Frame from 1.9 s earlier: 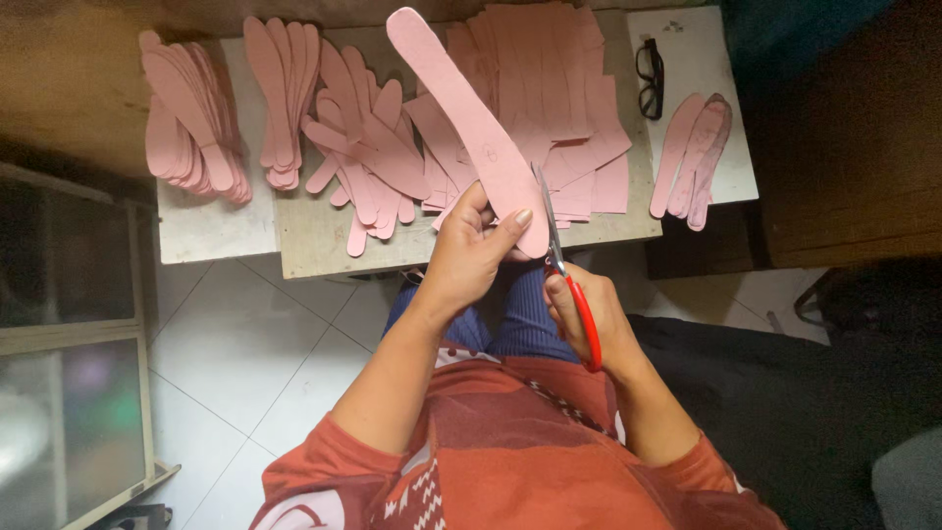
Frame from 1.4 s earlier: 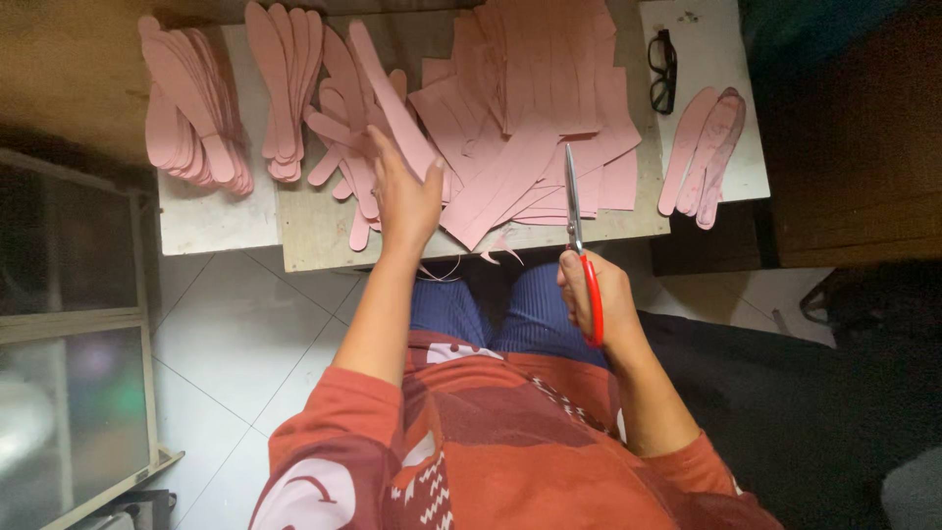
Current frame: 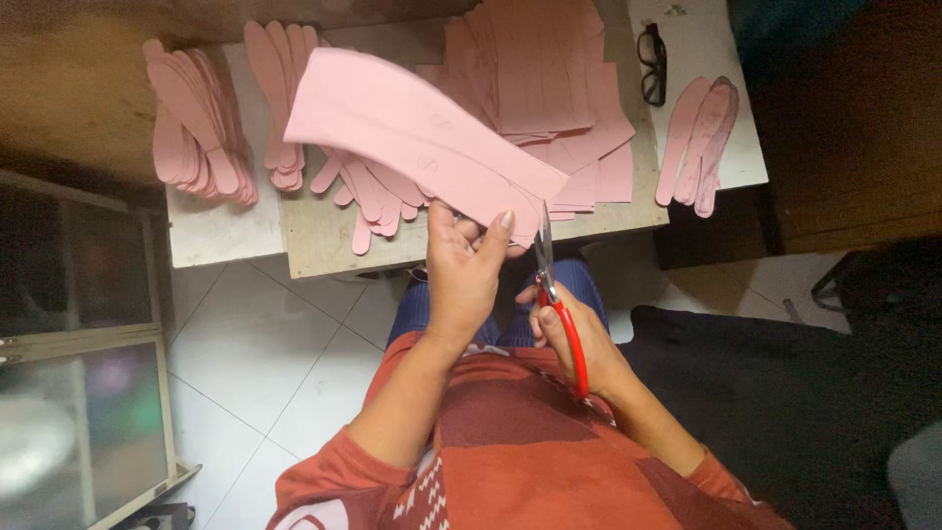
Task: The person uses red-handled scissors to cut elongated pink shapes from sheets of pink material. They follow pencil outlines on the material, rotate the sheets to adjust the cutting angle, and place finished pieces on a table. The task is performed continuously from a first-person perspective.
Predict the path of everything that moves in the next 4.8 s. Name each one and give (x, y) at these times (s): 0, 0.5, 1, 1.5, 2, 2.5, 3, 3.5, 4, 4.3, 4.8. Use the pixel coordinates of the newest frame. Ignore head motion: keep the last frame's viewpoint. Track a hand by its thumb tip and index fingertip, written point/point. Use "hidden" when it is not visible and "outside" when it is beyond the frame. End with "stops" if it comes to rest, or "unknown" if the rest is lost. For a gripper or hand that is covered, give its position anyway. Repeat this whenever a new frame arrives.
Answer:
red-handled scissors: (551, 294) (563, 289) (569, 293) (570, 297) (569, 288) (578, 293) (579, 299) (582, 294) (583, 298) (584, 299) (574, 306)
pink sheet with traced insole outline: (427, 144) (431, 187) (436, 162) (448, 148) (483, 124) (491, 124) (490, 125) (509, 139) (510, 143) (508, 145) (523, 145)
left hand: (505, 220)/(481, 196) (523, 228)/(498, 205) (524, 225)/(497, 195) (517, 225)/(494, 194) (539, 231)/(507, 185) (543, 232)/(511, 177) (535, 237)/(501, 174) (534, 228)/(520, 184) (531, 232)/(519, 183) (523, 233)/(509, 181) (512, 215)/(497, 171)
right hand: (541, 306)/(524, 301) (555, 302)/(537, 302) (562, 303)/(555, 322) (563, 311)/(571, 336) (568, 299)/(538, 301) (577, 307)/(559, 323) (576, 310)/(568, 338) (580, 304)/(563, 325) (583, 309)/(573, 338) (580, 311)/(585, 344) (581, 315)/(551, 333)

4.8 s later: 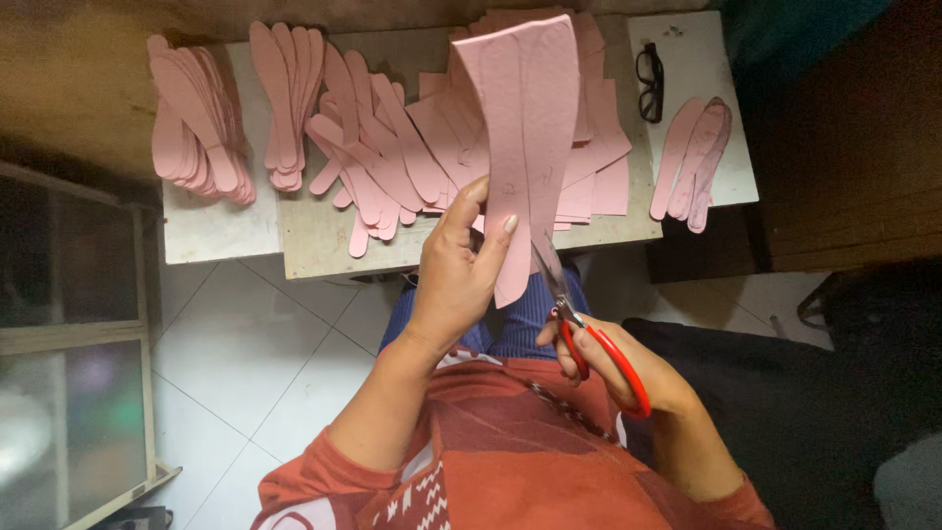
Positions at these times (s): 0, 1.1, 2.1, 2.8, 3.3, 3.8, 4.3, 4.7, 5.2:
red-handled scissors: (568, 315) (565, 306) (567, 296) (573, 304) (573, 299) (569, 308) (569, 312) (566, 305) (566, 303)
pink sheet with traced insole outline: (524, 155) (524, 164) (546, 198) (551, 206) (550, 205) (546, 249) (545, 260) (540, 259) (543, 290)
left hand: (510, 224)/(497, 180) (523, 239)/(505, 184) (525, 248)/(512, 200) (534, 258)/(521, 205) (532, 251)/(522, 205) (535, 249)/(515, 198) (536, 258)/(516, 203) (538, 252)/(510, 196) (526, 240)/(520, 211)
right hand: (575, 324)/(545, 341) (567, 313)/(551, 343) (573, 311)/(546, 331) (572, 316)/(544, 325) (569, 308)/(566, 343) (558, 326)/(538, 315) (557, 319)/(545, 319) (541, 332)/(545, 323) (549, 335)/(533, 295)

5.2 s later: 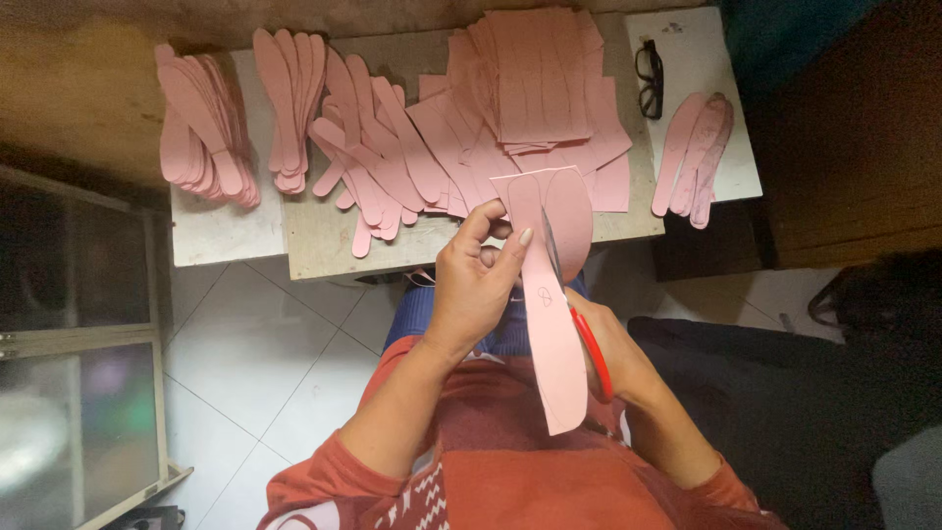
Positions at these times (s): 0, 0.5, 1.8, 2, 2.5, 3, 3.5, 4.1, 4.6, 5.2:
red-handled scissors: (567, 300) (566, 300) (558, 271) (556, 266) (555, 213) (551, 194) (537, 139) (554, 251) (563, 264) (564, 268)
pink sheet with traced insole outline: (543, 287) (542, 287) (545, 291) (541, 286) (548, 262) (539, 237) (506, 187) (521, 316) (527, 326) (528, 329)
left hand: (526, 238)/(520, 209) (526, 235)/(518, 208) (523, 207)/(520, 199) (521, 201)/(518, 192) (522, 161)/(521, 161) (518, 132)/(520, 134) (497, 81)/(502, 80) (530, 197)/(533, 195) (538, 207)/(542, 205) (540, 209)/(542, 210)
right hand: (551, 332)/(534, 292) (547, 324)/(537, 297) (536, 299)/(541, 286) (538, 295)/(541, 287) (537, 242)/(530, 219) (538, 205)/(539, 213) (527, 150)/(527, 178) (544, 265)/(528, 249) (552, 279)/(529, 258) (563, 280)/(530, 265)

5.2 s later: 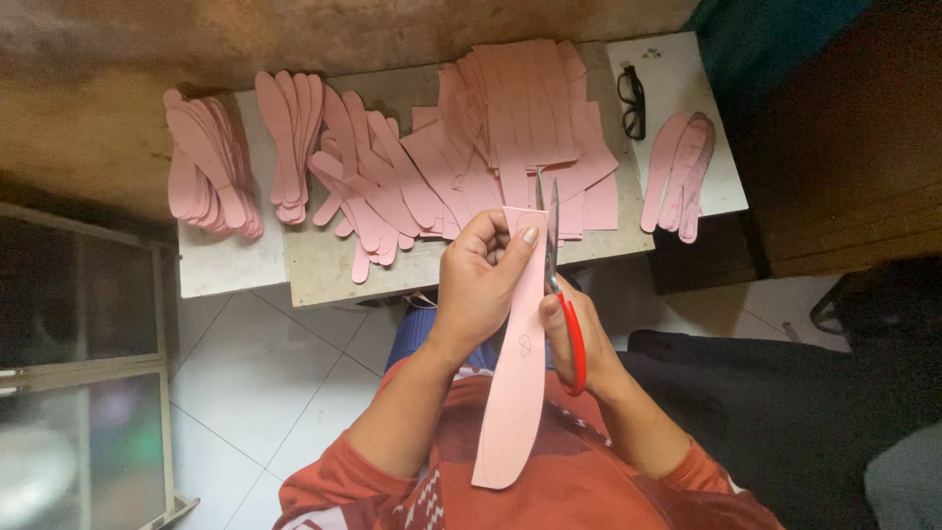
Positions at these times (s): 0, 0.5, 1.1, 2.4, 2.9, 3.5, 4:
red-handled scissors: (555, 287) (553, 287) (562, 306) (561, 284) (559, 289) stops
pink sheet with traced insole outline: (523, 347) (490, 351) (469, 362) (435, 242) (431, 237) (429, 195) (436, 199)
left hand: (529, 232)/(532, 232) (526, 234)/(524, 241) (535, 265)/(536, 259) (529, 242)/(549, 262) (522, 242)/(541, 258) (528, 240)/(516, 223) (537, 251)/(521, 239)
right hand: (553, 300)/(524, 285) (554, 305)/(535, 314) (563, 325)/(547, 328) (565, 300)/(531, 309) (568, 304)/(532, 323) (565, 307)/(541, 334) (570, 313)/(521, 290)

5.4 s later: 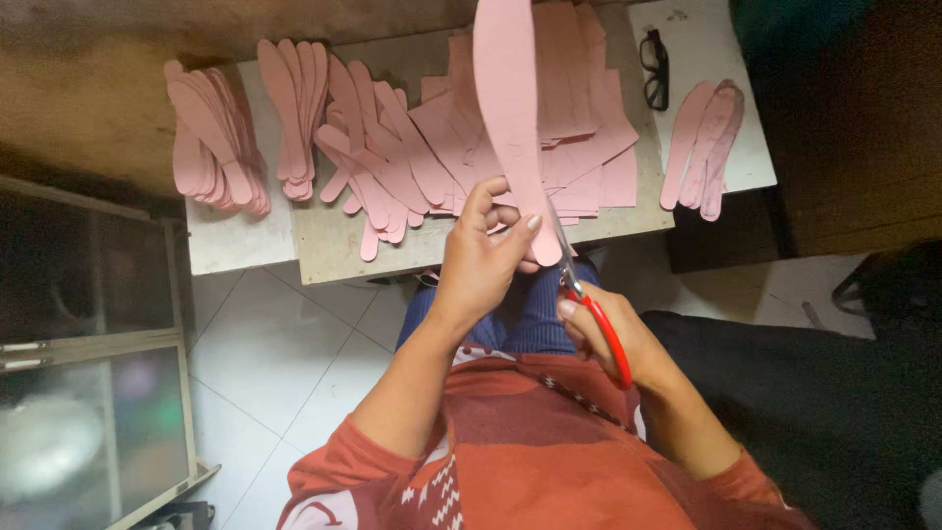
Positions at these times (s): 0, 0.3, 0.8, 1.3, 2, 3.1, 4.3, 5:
red-handled scissors: (571, 287) (576, 267) (580, 256) (564, 239) (564, 235) (614, 264) (576, 293) (588, 285)
pink sheet with traced insole outline: (515, 135) (524, 123) (528, 115) (510, 100) (513, 118) (517, 277) (547, 289) (557, 317)
left hand: (535, 220)/(519, 183) (542, 207)/(526, 170) (544, 184)/(532, 156) (532, 167)/(521, 146) (521, 174)/(509, 149) (509, 200)/(507, 165) (536, 218)/(522, 178) (560, 242)/(555, 203)
right hand: (566, 303)/(567, 320) (558, 282)/(552, 285) (565, 265)/(563, 276) (549, 243)/(558, 274) (545, 243)/(539, 250) (594, 282)/(570, 291) (562, 305)/(557, 307) (577, 295)/(564, 278)

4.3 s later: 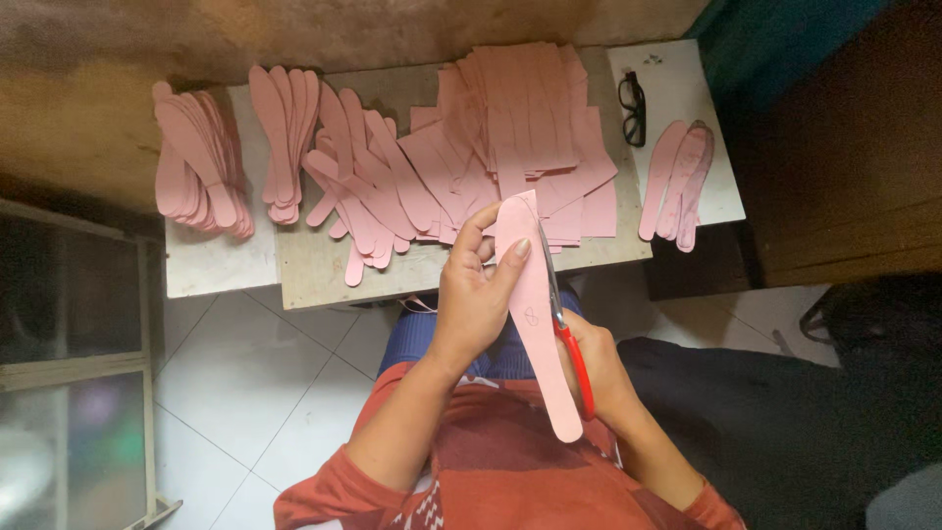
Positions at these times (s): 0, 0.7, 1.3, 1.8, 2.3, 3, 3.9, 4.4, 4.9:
red-handled scissors: (559, 321) (572, 313) (578, 307) (580, 308) (582, 310) (576, 320) (583, 308) (540, 260) (568, 348)
pink sheet with traced insole outline: (531, 317) (541, 344) (530, 350) (523, 358) (518, 364) (473, 371) (416, 315) (392, 172) (392, 172)
pink half-sheet strip: (512, 177) (512, 177) (512, 177) (512, 177) (512, 177) (512, 177) (512, 177) (512, 177) (497, 280)
left hand: (522, 247)/(509, 208) (545, 271)/(540, 233) (553, 277)/(552, 241) (548, 287)/(551, 250) (549, 292)/(553, 254) (529, 309)/(544, 272) (468, 262)/(481, 237) (472, 241)/(456, 214) (494, 233)/(490, 212)
right hand: (546, 332)/(541, 334) (561, 323)/(548, 306) (564, 319)/(553, 293) (562, 322)/(554, 299) (564, 326)/(553, 306) (567, 348)/(564, 339) (575, 329)/(585, 342) (501, 254)/(534, 263) (528, 361)/(546, 356)

